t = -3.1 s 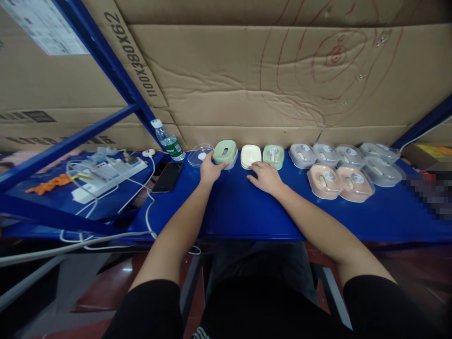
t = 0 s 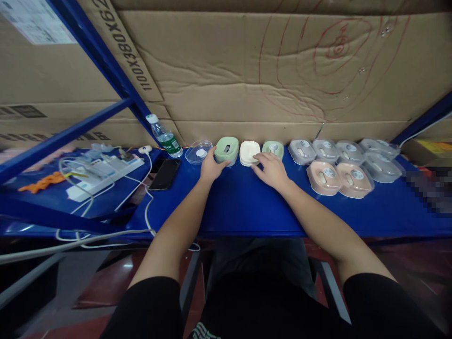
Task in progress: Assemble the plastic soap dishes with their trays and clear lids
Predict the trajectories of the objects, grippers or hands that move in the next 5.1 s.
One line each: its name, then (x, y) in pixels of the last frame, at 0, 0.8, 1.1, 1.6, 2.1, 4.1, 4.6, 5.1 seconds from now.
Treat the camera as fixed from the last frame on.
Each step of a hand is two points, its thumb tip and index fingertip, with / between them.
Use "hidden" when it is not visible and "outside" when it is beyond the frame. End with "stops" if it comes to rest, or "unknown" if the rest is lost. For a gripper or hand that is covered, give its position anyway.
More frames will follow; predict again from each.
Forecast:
clear plastic lid: (273, 149) (274, 149) (274, 150) (268, 147) (257, 159) (198, 150) stops
left hand: (228, 162)/(217, 146) (229, 161)/(219, 157) (228, 164)/(219, 158) (235, 159)/(218, 138) (252, 179)/(247, 153) (208, 155)/(199, 153) stops
right hand: (253, 165)/(252, 157) (267, 161)/(273, 149) (270, 156)/(274, 147) (264, 156)/(268, 142) (272, 147)/(271, 146) unknown

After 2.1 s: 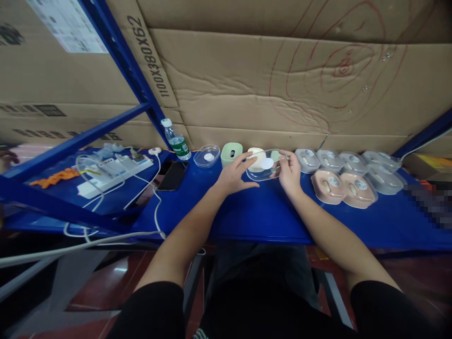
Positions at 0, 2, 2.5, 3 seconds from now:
clear plastic lid: (265, 165) (207, 154) stops
left hand: (258, 184)/(256, 159) (216, 159)/(207, 156) stops

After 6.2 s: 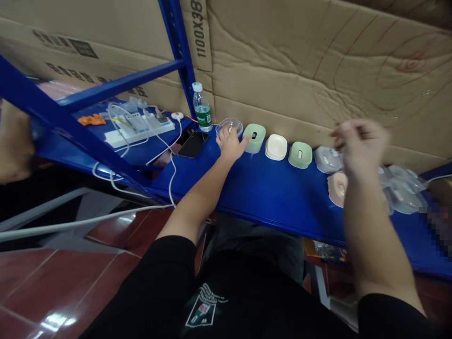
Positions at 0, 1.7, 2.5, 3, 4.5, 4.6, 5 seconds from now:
green soap dish: (300, 155) (300, 155) (299, 154) (293, 145) (310, 141) (310, 143) (318, 144)
cream drain tray: hidden hidden hidden (283, 143) (288, 161) (288, 162) (284, 136)
left hand: (247, 137)/(239, 129) (248, 140)/(238, 130) (255, 146)/(248, 134) (273, 154)/(272, 146) (269, 160)/(263, 162) (270, 158)/(263, 160) (267, 137)/(259, 144)

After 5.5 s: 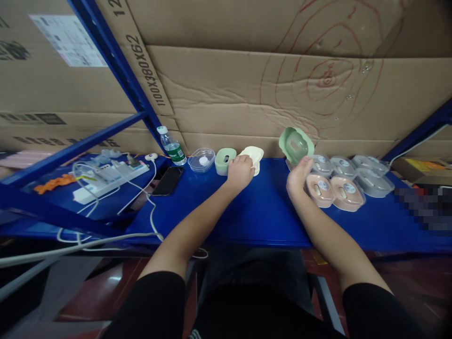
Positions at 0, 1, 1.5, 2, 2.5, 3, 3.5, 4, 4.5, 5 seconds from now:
green soap dish: (296, 146) (282, 148) (264, 164) (213, 147) (220, 155) (222, 154) stops
gray soap dish: (298, 166) (298, 166) (298, 166) (298, 166) (298, 166) (298, 166) (298, 166) (298, 166) (295, 164) (283, 168)
clear plastic lid: (298, 162) (298, 162) (298, 162) (298, 162) (298, 162) (298, 162) (298, 162) (298, 162) (295, 161) (283, 164)
left hand: (252, 168)/(251, 167) (259, 174)/(261, 164) (247, 175)/(250, 170) (226, 159)/(222, 160) (228, 167)/(226, 162) (227, 168)/(226, 159) (229, 167)/(218, 147) (229, 167)/(219, 150) (231, 167)/(219, 150) (234, 160)/(215, 142)
right hand: (306, 157)/(301, 150) (290, 161)/(285, 157) (287, 157)/(273, 162) (256, 176)/(257, 166) (258, 170)/(256, 169) (256, 174)/(254, 166) (254, 177)/(255, 162) (252, 179)/(256, 161) (279, 165)/(290, 151) (274, 172)/(286, 160)

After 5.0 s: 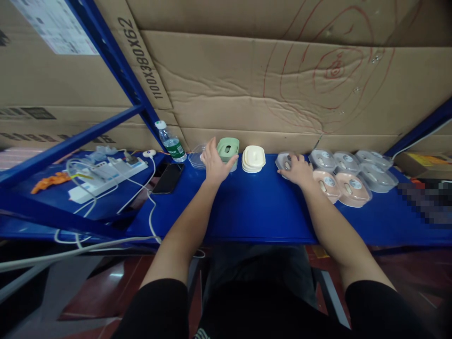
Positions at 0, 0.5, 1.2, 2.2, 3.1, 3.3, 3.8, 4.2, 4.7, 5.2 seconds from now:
gray soap dish: (287, 164) (269, 160) (251, 193) (247, 194) (251, 181) (255, 174) (259, 169) (263, 162) (270, 157) (263, 168)
clear plastic lid: (287, 160) (268, 155) (264, 169) (202, 153) stops
cream drain tray: hidden hidden hidden hidden hidden hidden hidden (257, 178) (256, 186) (253, 197)
left hand: (237, 156)/(217, 137) (254, 170)/(243, 147) (259, 178)/(259, 158) (204, 153)/(198, 155) (241, 170)/(235, 151) (251, 182)/(248, 158) (256, 182)/(249, 150) (258, 187)/(249, 146) (255, 183)/(252, 162) (251, 170)/(246, 148)
right hand: (277, 169)/(289, 155) (266, 173)/(270, 150) (284, 156)/(264, 164) (251, 191)/(250, 178) (253, 192)/(249, 173) (258, 186)/(256, 169) (265, 175)/(260, 166) (279, 160)/(271, 166) (292, 152)/(276, 156) (283, 151)/(268, 161)

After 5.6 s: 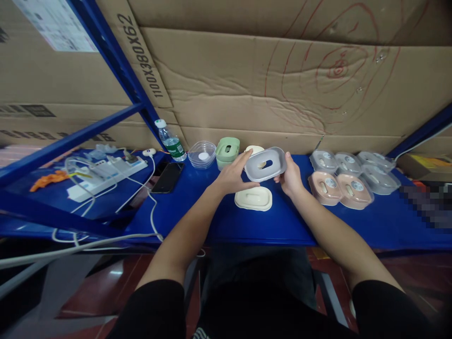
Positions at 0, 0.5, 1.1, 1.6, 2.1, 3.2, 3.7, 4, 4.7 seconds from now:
gray soap dish: (266, 165) (228, 139) (226, 145) stops
cream drain tray: (254, 198) (254, 198) (247, 194) (245, 190) (261, 157) (250, 156) stops
left hand: (259, 186)/(255, 151) (233, 155)/(221, 147) (229, 155)/(216, 142) (235, 157)/(217, 138) (236, 157)/(217, 138) (254, 172)/(254, 169) (256, 183)/(257, 175) stops
right hand: (287, 150)/(278, 161) (256, 182)/(256, 176) (253, 208)/(250, 190) (252, 205)/(251, 203) (263, 171)/(260, 170) (256, 173)/(259, 155) (266, 169)/(272, 154) (263, 174)/(266, 161) (256, 180)/(259, 159)

